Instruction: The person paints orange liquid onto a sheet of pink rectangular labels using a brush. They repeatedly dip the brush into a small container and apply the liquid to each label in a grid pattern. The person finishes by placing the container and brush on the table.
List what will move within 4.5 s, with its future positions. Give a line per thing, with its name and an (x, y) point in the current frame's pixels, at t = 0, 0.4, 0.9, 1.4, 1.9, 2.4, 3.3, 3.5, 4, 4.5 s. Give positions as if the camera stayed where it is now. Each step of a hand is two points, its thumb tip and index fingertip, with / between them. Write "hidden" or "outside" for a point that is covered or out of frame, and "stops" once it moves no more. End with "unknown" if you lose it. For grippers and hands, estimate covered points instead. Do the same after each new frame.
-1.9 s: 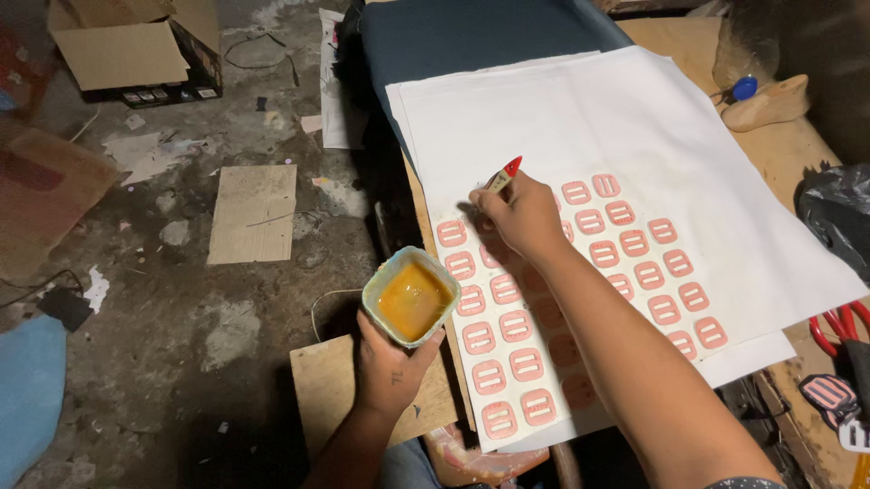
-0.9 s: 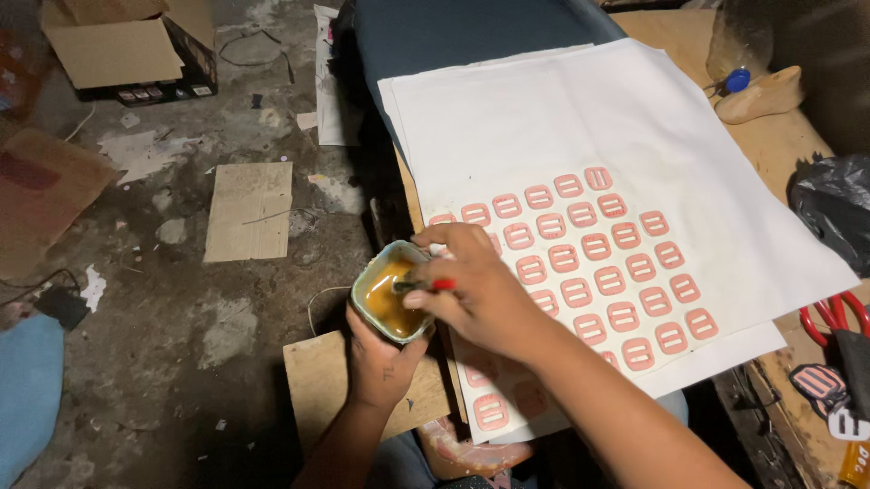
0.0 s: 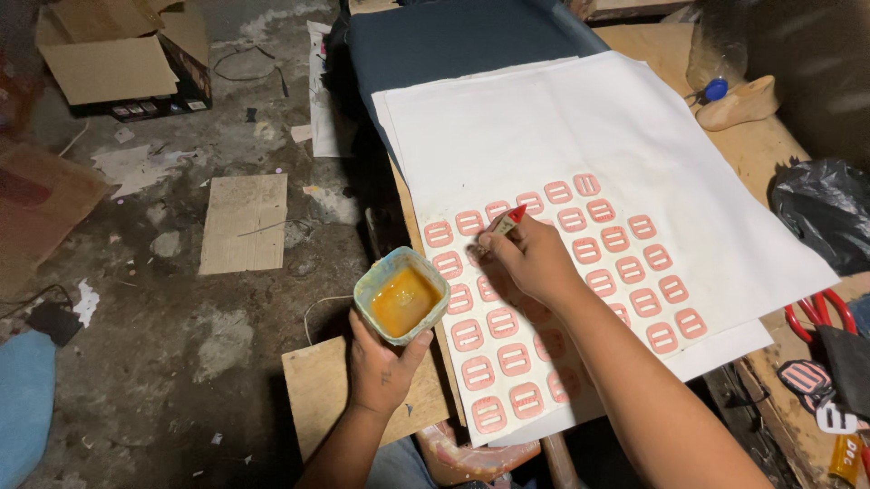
wooden brush with red tip: (498, 231) (500, 198) (496, 239) (525, 223) (509, 210) (499, 196) (529, 229) (517, 243) (530, 224) (488, 236)
right hand: (488, 236)/(493, 234) (488, 209)/(504, 209) (484, 252)/(495, 246) (508, 235)/(519, 234) (497, 223)/(513, 222) (491, 211)/(510, 210) (513, 231)/(507, 236) (505, 250)/(500, 251) (517, 222)/(516, 229) (477, 247)/(477, 243)

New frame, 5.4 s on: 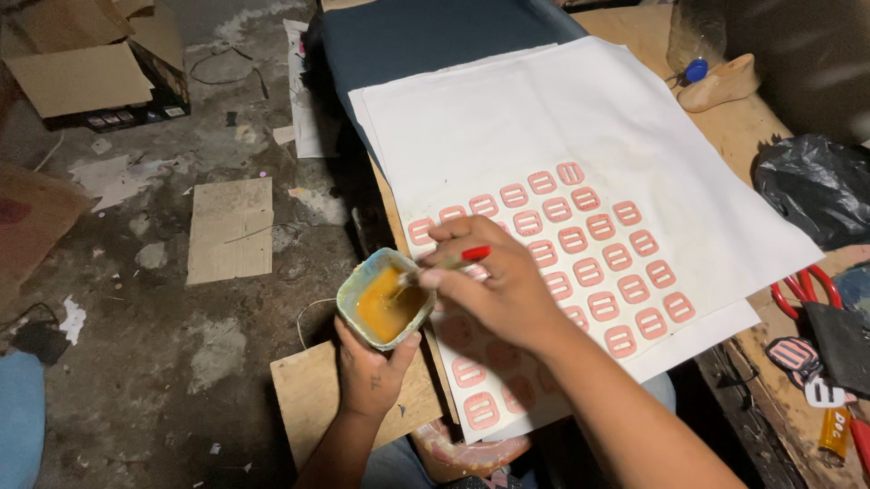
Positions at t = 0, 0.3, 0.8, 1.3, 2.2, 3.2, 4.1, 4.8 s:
wooden brush with red tip: (442, 268) (520, 225) (514, 195) (537, 191) (412, 284) (512, 224) (526, 219) (540, 220)
right hand: (431, 283)/(437, 276) (511, 225)/(512, 224) (505, 204)/(518, 210) (523, 199)/(539, 202) (404, 305)/(418, 290) (495, 222)/(509, 239) (513, 223)/(519, 230) (535, 230)/(528, 226)

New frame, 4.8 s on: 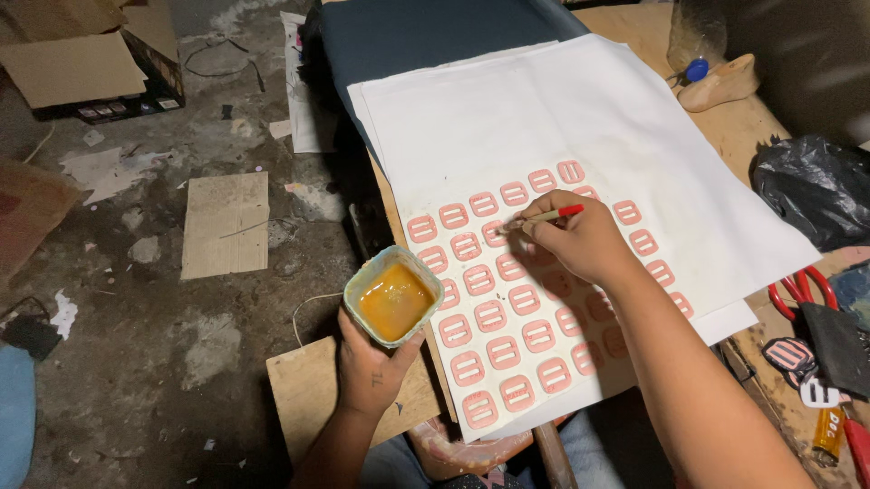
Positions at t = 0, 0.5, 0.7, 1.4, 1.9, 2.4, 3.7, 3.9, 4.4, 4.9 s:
small square container of orange liquid: (393, 296) (394, 297) (393, 297) (393, 297) (390, 299) (391, 297) (347, 295) (411, 327) (469, 360) (388, 318)
wooden brush with red tip: (540, 219) (518, 241) (527, 215) (550, 227) (540, 224) (503, 219) (567, 260) (588, 264) (520, 370) (590, 259)
left hand: (420, 331)/(359, 290) (420, 332)/(362, 291) (420, 332)/(362, 291) (420, 331)/(363, 290) (418, 332)/(362, 291) (419, 332)/(362, 288) (385, 334)/(316, 297) (436, 376)/(368, 314) (485, 403)/(427, 332) (421, 358)/(368, 318)
right hand: (535, 229)/(527, 224) (512, 250)/(508, 239) (517, 226)/(515, 220) (538, 240)/(531, 231) (530, 231)/(523, 223) (492, 228)/(498, 226) (552, 260)/(549, 265) (584, 264)/(569, 263) (516, 383)/(508, 364) (585, 257)/(579, 264)

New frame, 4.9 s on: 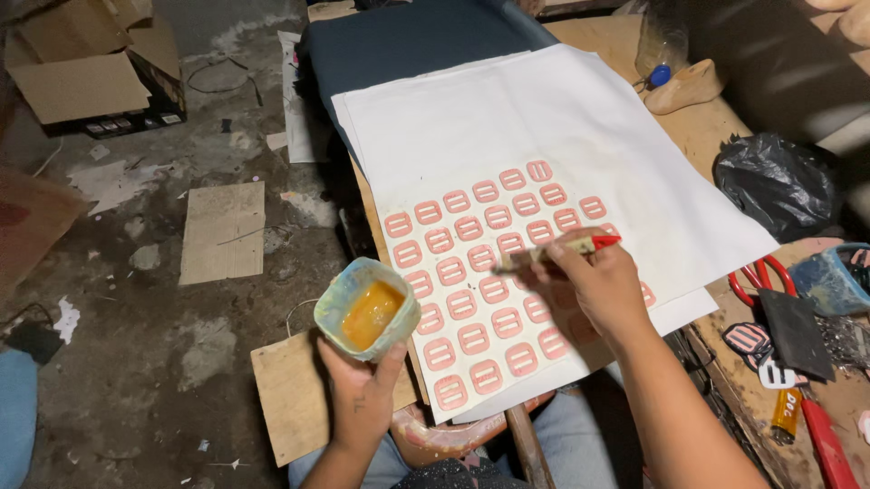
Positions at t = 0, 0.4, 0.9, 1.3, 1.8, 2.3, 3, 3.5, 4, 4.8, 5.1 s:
small square container of orange liquid: (367, 310) (346, 323) (352, 324) (357, 323) stops
wooden brush with red tip: (557, 251) (516, 218) (526, 174) (515, 184) (538, 207) (527, 197) (539, 192) (541, 195) (519, 196) (525, 192) (533, 182)
left hand: (398, 346)/(349, 310) (374, 358)/(321, 325) (379, 359)/(325, 325) stops
right hand: (552, 249)/(547, 256) (506, 224)/(510, 224) (516, 178)/(535, 183) (510, 193)/(510, 191) (530, 218)/(526, 215) (520, 200)/(514, 200) (523, 199)/(542, 207) (528, 190)/(531, 200) (509, 201)/(512, 210) (513, 186)/(515, 201) (523, 175)/(521, 190)

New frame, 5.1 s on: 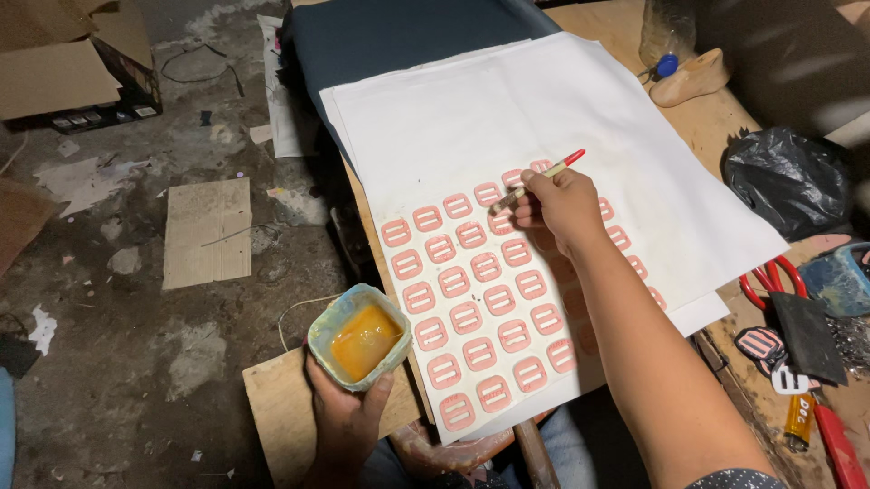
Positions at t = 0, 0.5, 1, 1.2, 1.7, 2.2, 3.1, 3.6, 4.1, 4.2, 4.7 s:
wooden brush with red tip: (537, 182) (522, 199) (540, 204) (536, 214) (535, 217) (535, 210) (548, 184) (528, 203) (564, 208) (558, 204) (546, 195)
right hand: (526, 174)/(524, 190) (508, 205)/(515, 228) (533, 211)/(529, 208) (532, 224)/(520, 217) (532, 231)/(522, 214) (524, 218)/(517, 214) (536, 197)/(544, 209) (519, 211)/(514, 218) (553, 207)/(552, 218) (543, 207)/(543, 216) (534, 202)/(527, 204)

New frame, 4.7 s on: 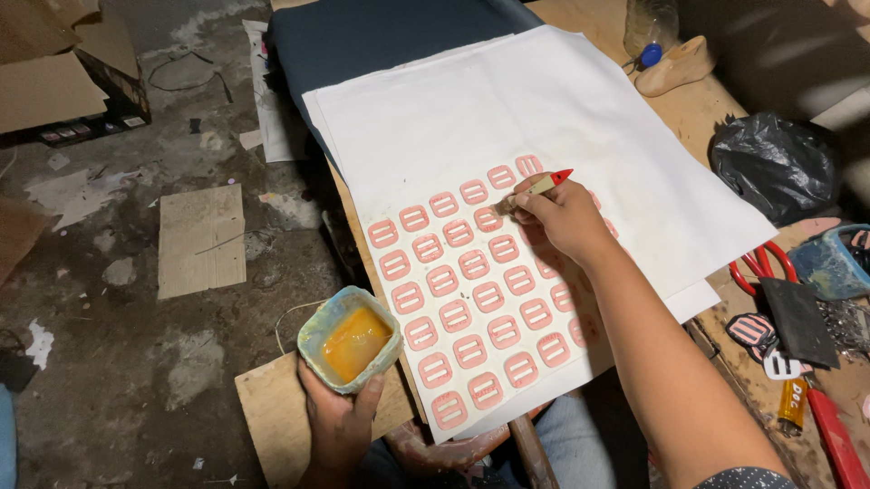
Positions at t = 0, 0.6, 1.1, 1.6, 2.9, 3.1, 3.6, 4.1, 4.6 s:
small square container of orange liquid: (349, 340) (353, 345) (434, 363) (362, 335) (352, 346) stops
wooden brush with red tip: (534, 190) (595, 174) (489, 372) (558, 186) (522, 180) (530, 192) (556, 195) (537, 185) (540, 194)
left hand: (375, 376)/(319, 339) (384, 379)/(320, 338) (455, 403)/(386, 341) (395, 375)/(329, 337) (376, 384)/(322, 347) stops
right hand: (522, 197)/(516, 200) (580, 183)/(583, 168) (485, 389)/(473, 367) (541, 193)/(542, 189) (516, 190)/(515, 191) (523, 207)/(523, 205) (546, 206)/(541, 204) (526, 195)/(522, 195) (529, 202)/(525, 202)

